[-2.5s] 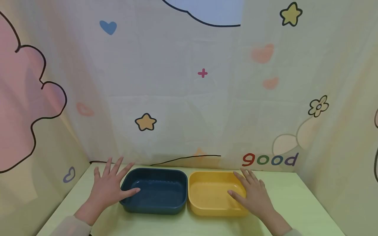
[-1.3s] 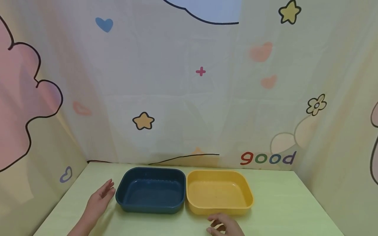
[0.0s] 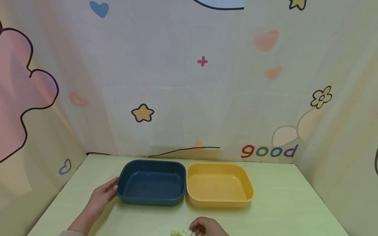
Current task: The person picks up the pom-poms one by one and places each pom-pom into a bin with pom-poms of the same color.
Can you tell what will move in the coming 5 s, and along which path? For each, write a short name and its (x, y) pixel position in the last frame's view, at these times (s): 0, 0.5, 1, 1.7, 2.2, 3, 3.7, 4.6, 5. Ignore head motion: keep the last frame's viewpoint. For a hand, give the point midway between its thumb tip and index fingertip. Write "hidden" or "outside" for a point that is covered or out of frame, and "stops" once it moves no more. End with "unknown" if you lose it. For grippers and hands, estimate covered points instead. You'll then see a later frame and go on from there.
large white pom-pom: (190, 233) (192, 231) (194, 227) (192, 225) (193, 218) (209, 183) (216, 164) (219, 173) (218, 177)
right hand: (193, 226) (192, 225) (193, 223) (191, 221) (192, 213) (207, 180) (214, 163) (218, 171) (218, 175)

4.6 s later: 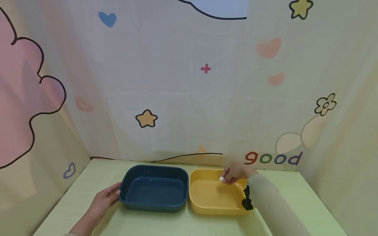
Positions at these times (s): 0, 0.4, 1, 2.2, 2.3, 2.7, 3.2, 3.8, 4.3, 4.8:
large white pom-pom: (222, 179) (221, 184) (218, 189) (214, 194) stops
right hand: (221, 177) (221, 182) (218, 187) (218, 171) (218, 169) (214, 176) (205, 207) (198, 229) (194, 233) (193, 233)

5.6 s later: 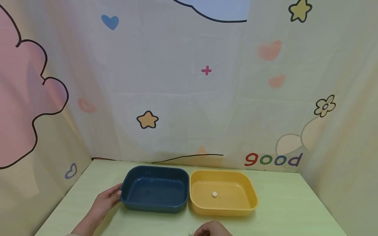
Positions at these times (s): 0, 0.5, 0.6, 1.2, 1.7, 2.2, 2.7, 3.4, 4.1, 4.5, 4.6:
small white pom-pom: hidden (204, 226) (207, 222) (220, 198) (231, 182) (229, 176) (229, 178) (226, 184) (223, 190) stops
right hand: (197, 232) (205, 219) (207, 215) (218, 193) (229, 179) (227, 174) (228, 175) (225, 180) (222, 186) stops

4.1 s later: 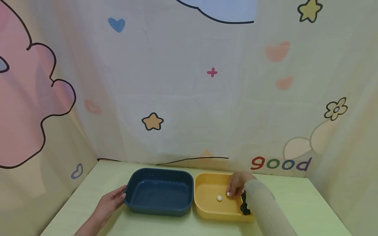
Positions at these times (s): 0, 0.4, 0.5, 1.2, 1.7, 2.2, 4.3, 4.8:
right hand: (227, 190) (227, 191) (227, 191) (230, 185) (229, 175) (221, 196) unknown

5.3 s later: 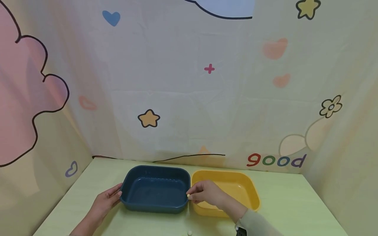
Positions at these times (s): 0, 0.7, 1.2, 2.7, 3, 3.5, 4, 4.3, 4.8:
small yellow-green pom-pom: (189, 195) (176, 174) (171, 171) (163, 178) (163, 180) (148, 180) stops
right hand: (190, 191) (183, 173) (177, 170) (170, 176) (170, 179) (171, 181) (171, 167) (174, 161) (182, 182)

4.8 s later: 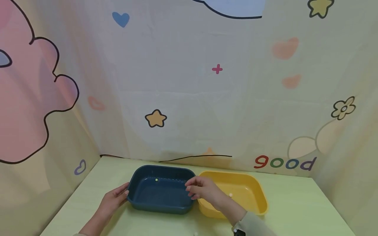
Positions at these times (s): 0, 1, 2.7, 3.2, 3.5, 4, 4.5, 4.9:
small yellow-green pom-pom: hidden hidden hidden (194, 223) (195, 207) (191, 185) (186, 174) (180, 170)

